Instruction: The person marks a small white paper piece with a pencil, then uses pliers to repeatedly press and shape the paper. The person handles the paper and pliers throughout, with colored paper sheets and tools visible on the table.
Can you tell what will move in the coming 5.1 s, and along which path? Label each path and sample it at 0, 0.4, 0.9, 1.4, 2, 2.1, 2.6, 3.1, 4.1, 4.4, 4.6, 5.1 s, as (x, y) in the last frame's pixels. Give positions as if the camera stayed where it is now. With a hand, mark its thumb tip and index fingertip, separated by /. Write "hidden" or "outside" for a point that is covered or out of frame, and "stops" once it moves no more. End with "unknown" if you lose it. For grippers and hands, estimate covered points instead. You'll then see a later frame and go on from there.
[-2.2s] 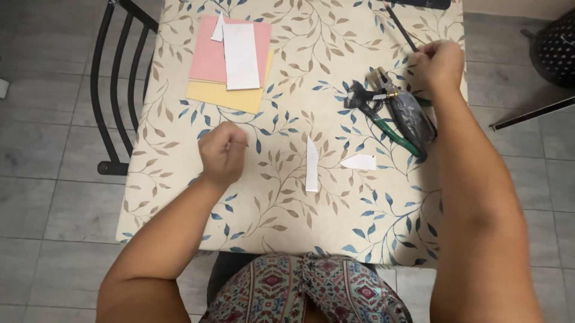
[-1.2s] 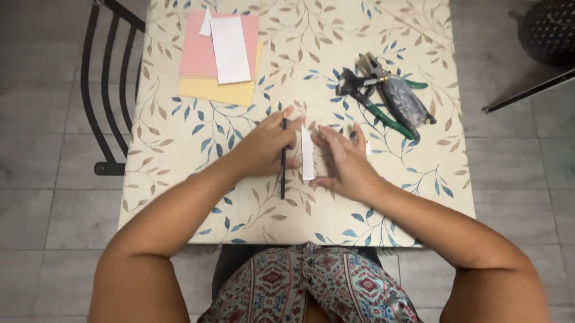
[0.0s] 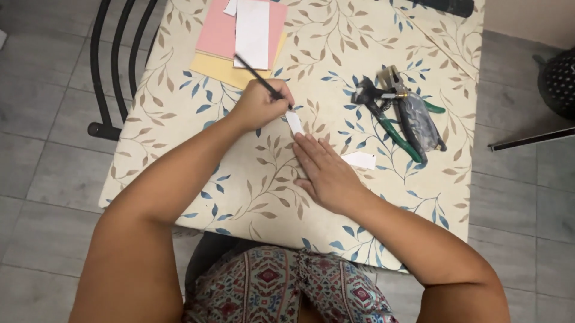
black pencil: (263, 82) (267, 78) (266, 82) (267, 80) (266, 81) (267, 84) (266, 85) (238, 88) (257, 118) stops
left hand: (288, 102)/(293, 102) (287, 104)/(290, 106) (287, 103)/(291, 106) (287, 102)/(290, 106) (288, 102)/(291, 106) (288, 103)/(291, 107) (288, 102)/(291, 106) (267, 87)/(273, 91) (283, 120)/(283, 117) stops

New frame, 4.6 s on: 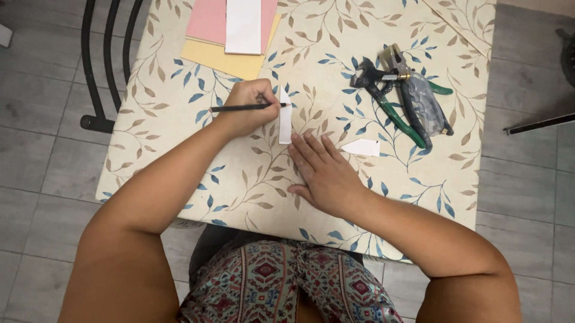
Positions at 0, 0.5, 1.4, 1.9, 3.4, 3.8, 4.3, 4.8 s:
black pencil: (252, 107) (249, 107) (248, 109) (250, 110) (248, 111) (248, 116) (248, 118) (247, 123)
left hand: (278, 108)/(276, 106) (278, 110)/(277, 108) (277, 114)/(278, 112) (279, 114)/(279, 113) (273, 121)/(282, 117) (274, 127)/(281, 123) (272, 125)/(282, 122) (272, 132)/(281, 131)

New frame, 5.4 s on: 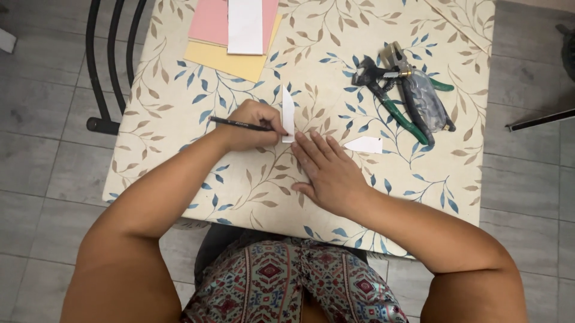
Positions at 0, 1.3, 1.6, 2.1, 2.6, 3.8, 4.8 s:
black pencil: (250, 127) (241, 104) (243, 104) (245, 106) (245, 105) (242, 107) (240, 115)
left hand: (277, 138)/(286, 136) (273, 106)/(271, 103) (274, 104)/(273, 102) (277, 105)/(273, 103) (276, 104)/(273, 101) (274, 110)/(273, 110) (273, 124)/(272, 125)

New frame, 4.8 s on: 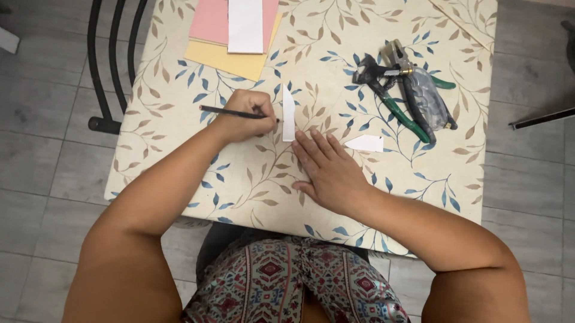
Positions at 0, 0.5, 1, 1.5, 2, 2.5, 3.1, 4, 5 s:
black pencil: (241, 114) (240, 118) (241, 120) (242, 118) (242, 119) (240, 115) (242, 117) (241, 115) (231, 72)
left hand: (274, 123)/(272, 124) (274, 131)/(272, 133) (274, 134)/(273, 135) (274, 134)/(274, 134) (274, 136)/(275, 136) (273, 125)/(273, 125) (273, 121)/(271, 123) (272, 124)/(272, 125) (251, 80)/(250, 75)

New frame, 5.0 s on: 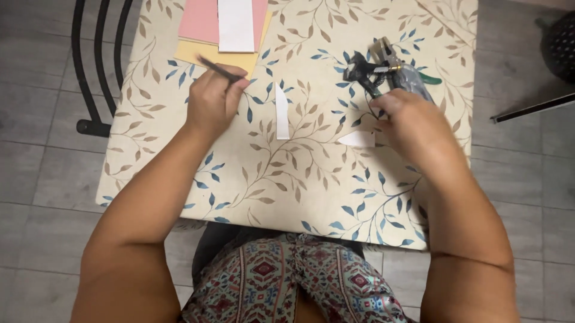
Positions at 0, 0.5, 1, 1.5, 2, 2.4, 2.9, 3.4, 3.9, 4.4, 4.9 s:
black pencil: (223, 72) (232, 40) (232, 42) (230, 77) (236, 114) (268, 128) (290, 128) (294, 130) stops
short tapered white paper piece: (358, 139) (358, 139) (356, 139) (317, 161) (311, 158) (313, 164) stops
left hand: (244, 79)/(242, 75) (245, 78)/(238, 75) (244, 77)/(239, 79) (246, 80)/(246, 88) (269, 107)/(278, 101) (310, 141)/(303, 139) (320, 141)/(308, 143) stops
right hand: (384, 121)/(373, 103) (364, 152)/(353, 121) (369, 148)/(357, 123) (317, 148)/(308, 149) (321, 176)/(325, 139) (311, 191)/(316, 149) (313, 190)/(322, 153) stops

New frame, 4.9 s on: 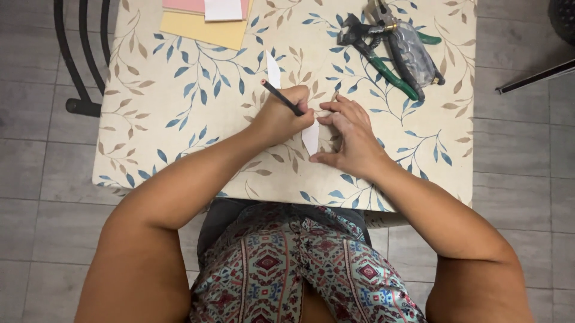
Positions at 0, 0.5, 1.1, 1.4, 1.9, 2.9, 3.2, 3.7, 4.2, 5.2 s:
black pencil: (287, 102) (286, 100) (284, 103) (283, 104) (280, 109) (258, 130) (266, 130) (266, 132) (265, 134) (265, 138)
left hand: (312, 111)/(302, 113) (313, 112)/(304, 114) (308, 112)/(298, 115) (308, 113)/(297, 116) (308, 119)/(297, 124) (297, 133)/(297, 129) (298, 129)/(296, 127) (299, 130)/(294, 130) (300, 133)/(294, 135) (297, 145)/(295, 146)

